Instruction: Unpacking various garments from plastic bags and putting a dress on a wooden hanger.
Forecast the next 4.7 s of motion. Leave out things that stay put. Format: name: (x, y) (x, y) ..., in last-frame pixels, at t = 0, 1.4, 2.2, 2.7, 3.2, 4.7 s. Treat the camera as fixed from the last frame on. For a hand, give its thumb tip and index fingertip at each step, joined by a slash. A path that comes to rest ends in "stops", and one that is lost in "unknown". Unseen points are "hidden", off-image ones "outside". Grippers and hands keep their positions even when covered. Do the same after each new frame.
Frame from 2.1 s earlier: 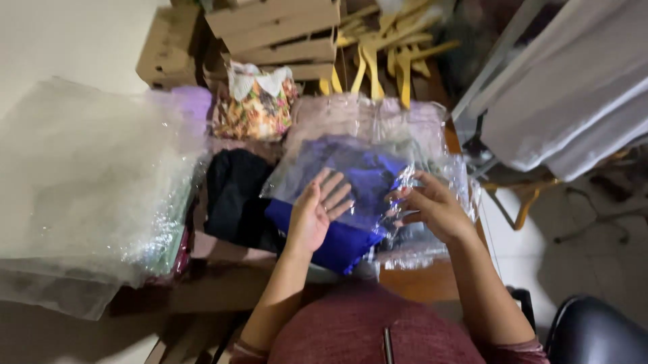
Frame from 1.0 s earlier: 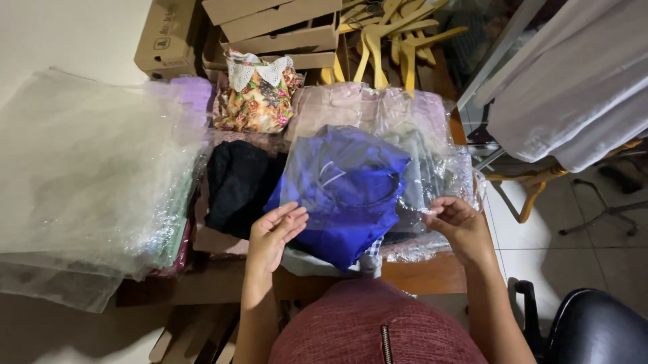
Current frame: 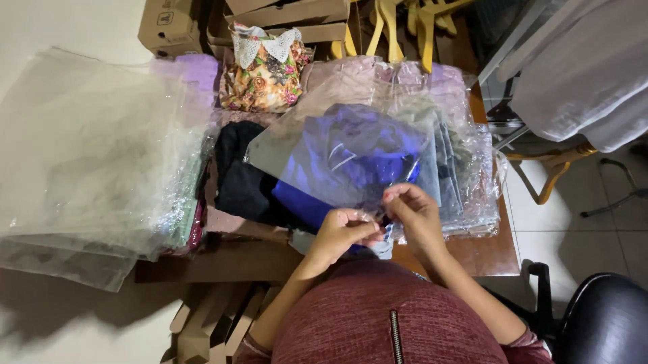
clear plastic bag: (342, 152) (364, 179) (258, 181) outside outside (77, 138)
light pink folded garment: (341, 86) (341, 86) (341, 86) (341, 86) (341, 86) (354, 90)
clear plastic bag: (341, 86) (341, 86) (341, 86) (341, 86) (341, 86) (354, 90)
left hand: (372, 225)/(379, 224) (279, 177)/(285, 165) (199, 184)/(202, 163) outside (58, 288)/(59, 289) (384, 167)/(364, 138)
right hand: (390, 199)/(389, 197) (435, 279)/(431, 281) (386, 87)/(397, 16) (203, 155)/(196, 115) (133, 144)/(157, 129) (363, 104)/(377, 106)

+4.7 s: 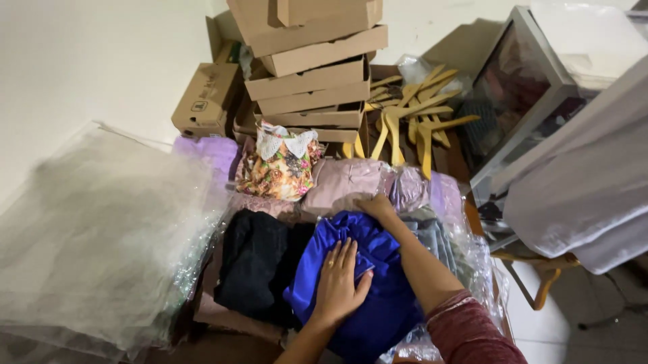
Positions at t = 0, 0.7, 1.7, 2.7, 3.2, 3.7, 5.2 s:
light pink folded garment: (349, 187) (374, 137) (303, 220) (310, 237) (337, 247) (491, 191) (430, 306)
clear plastic bag: (349, 187) (375, 137) (336, 203) (344, 236) (342, 242) (314, 188) (349, 158)
left hand: (369, 273)/(352, 242) (361, 271)/(344, 235) (257, 252)/(259, 221) (263, 254)/(262, 224) (281, 245)/(283, 221) (202, 223)/(213, 208) (241, 239)/(255, 209)
right hand: (356, 201)/(369, 203) (394, 171)/(398, 168) (473, 214)/(474, 215) (472, 263)/(423, 253) (381, 261)/(395, 220) (521, 208)/(542, 182) (455, 183)/(450, 180)

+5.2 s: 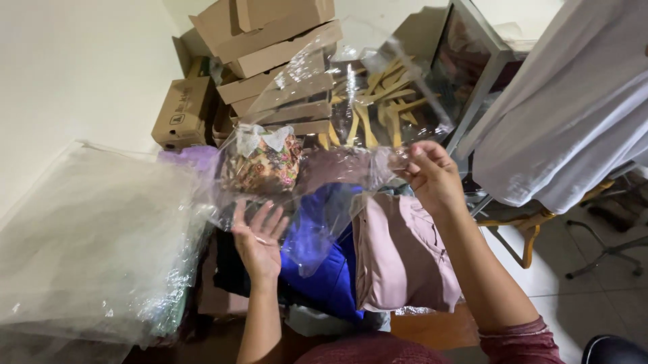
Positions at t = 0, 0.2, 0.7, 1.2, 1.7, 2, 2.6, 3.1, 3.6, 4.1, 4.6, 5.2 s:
clear plastic bag: (324, 147) (327, 132) (327, 129) (342, 122) (338, 116) (349, 112) (362, 110) (354, 103) (362, 147) (357, 218) stops
left hand: (232, 226)/(242, 201) (286, 245)/(290, 216) (290, 247)/(289, 230) (299, 250)/(291, 226) (284, 225)/(263, 197) (248, 212)/(252, 199) (260, 211)/(271, 195) (255, 210)/(268, 202) (245, 210)/(256, 200) (237, 215)/(248, 204) (243, 215)/(254, 207) (242, 215)/(254, 210)
right hand: (416, 152)/(412, 150) (421, 147)/(419, 147) (435, 137)/(439, 135) (446, 124)/(458, 129) (363, 220)/(362, 221) (390, 214)/(389, 210) (405, 205)/(403, 199) (426, 199)/(424, 192) (405, 135)/(405, 119) (333, 131)/(323, 128) (343, 116)/(335, 120) (347, 114)/(341, 113)

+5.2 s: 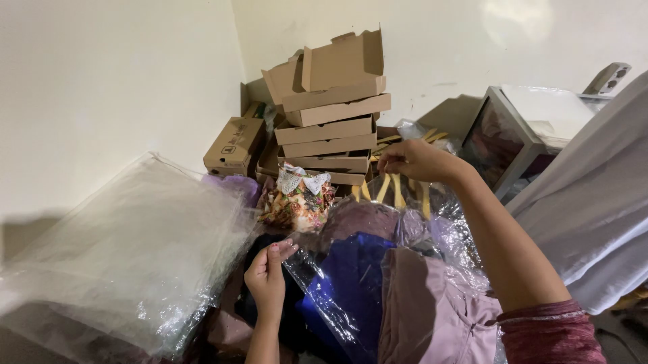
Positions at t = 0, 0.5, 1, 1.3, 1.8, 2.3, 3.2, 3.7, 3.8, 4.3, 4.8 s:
clear plastic bag: (385, 268) (386, 264) (373, 261) (337, 242) (191, 239) (182, 225) (173, 229) stops
left hand: (274, 247)/(284, 243) (260, 248)/(274, 245) (261, 241)/(276, 237) (223, 237)/(239, 233) (31, 294)/(49, 281) (154, 312)/(128, 310) outside/(327, 357) outside/(408, 348) (422, 331)/(421, 312) (423, 252)/(416, 232) (417, 248)/(411, 229)
right hand: (385, 170)/(379, 168) (443, 135)/(434, 132) (421, 308)/(407, 324) (388, 278)/(383, 260) (278, 233)/(274, 225) (239, 222)/(240, 219) (316, 307)/(308, 285) (434, 257)/(436, 240) (426, 259)/(430, 239) (399, 255)/(405, 236) (392, 227)/(399, 231)

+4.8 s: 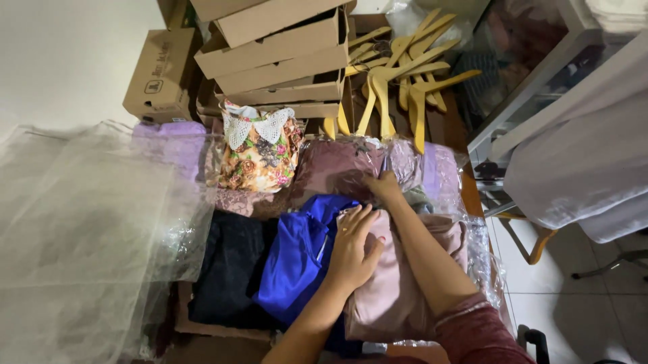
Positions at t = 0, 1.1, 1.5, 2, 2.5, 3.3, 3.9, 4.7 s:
dark mauve folded garment: (339, 170) (370, 112) (336, 219) (296, 260) (334, 267) (381, 306) (501, 278) (300, 265)
clear plastic bag: (339, 170) (371, 110) (343, 210) (333, 242) (362, 250) (399, 287) (341, 248) (171, 164)
left hand: (382, 239)/(375, 212) (369, 247)/(338, 199) (275, 249)/(286, 213) (231, 273)/(245, 233) (270, 236)/(282, 226) (284, 236)/(315, 220) (177, 264)/(234, 216) (9, 309)/(20, 239)
right hand: (365, 177)/(375, 177) (410, 163)/(423, 136) (547, 264)/(450, 230) (541, 269)/(558, 249) outside/(467, 303) (469, 356)/(445, 334) (571, 254)/(546, 241) (324, 203)/(322, 187)

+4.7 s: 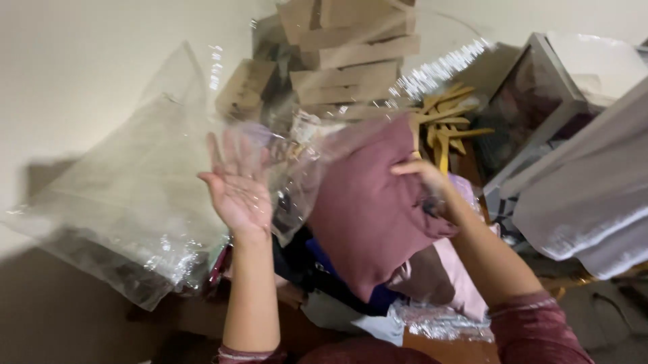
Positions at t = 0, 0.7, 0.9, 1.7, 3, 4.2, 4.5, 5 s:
dark mauve folded garment: (375, 202) (302, 231) stops
clear plastic bag: (294, 121) (324, 131) (334, 132) (408, 140) (424, 225) (420, 243) (430, 245) (407, 247)
left hand: (195, 175)/(207, 137) (226, 188)/(240, 156) (235, 187)/(249, 156) (359, 246)/(349, 203) (345, 248)/(343, 230) (343, 265)/(346, 258) (344, 272)/(347, 258) (314, 262)/(317, 254)
right hand: (393, 169)/(388, 163) (383, 196)/(361, 155) (464, 157)/(431, 133) (523, 143)/(499, 135) (463, 307)/(456, 313) (502, 289)/(501, 277) (412, 184)/(396, 177) (436, 161)/(439, 142)

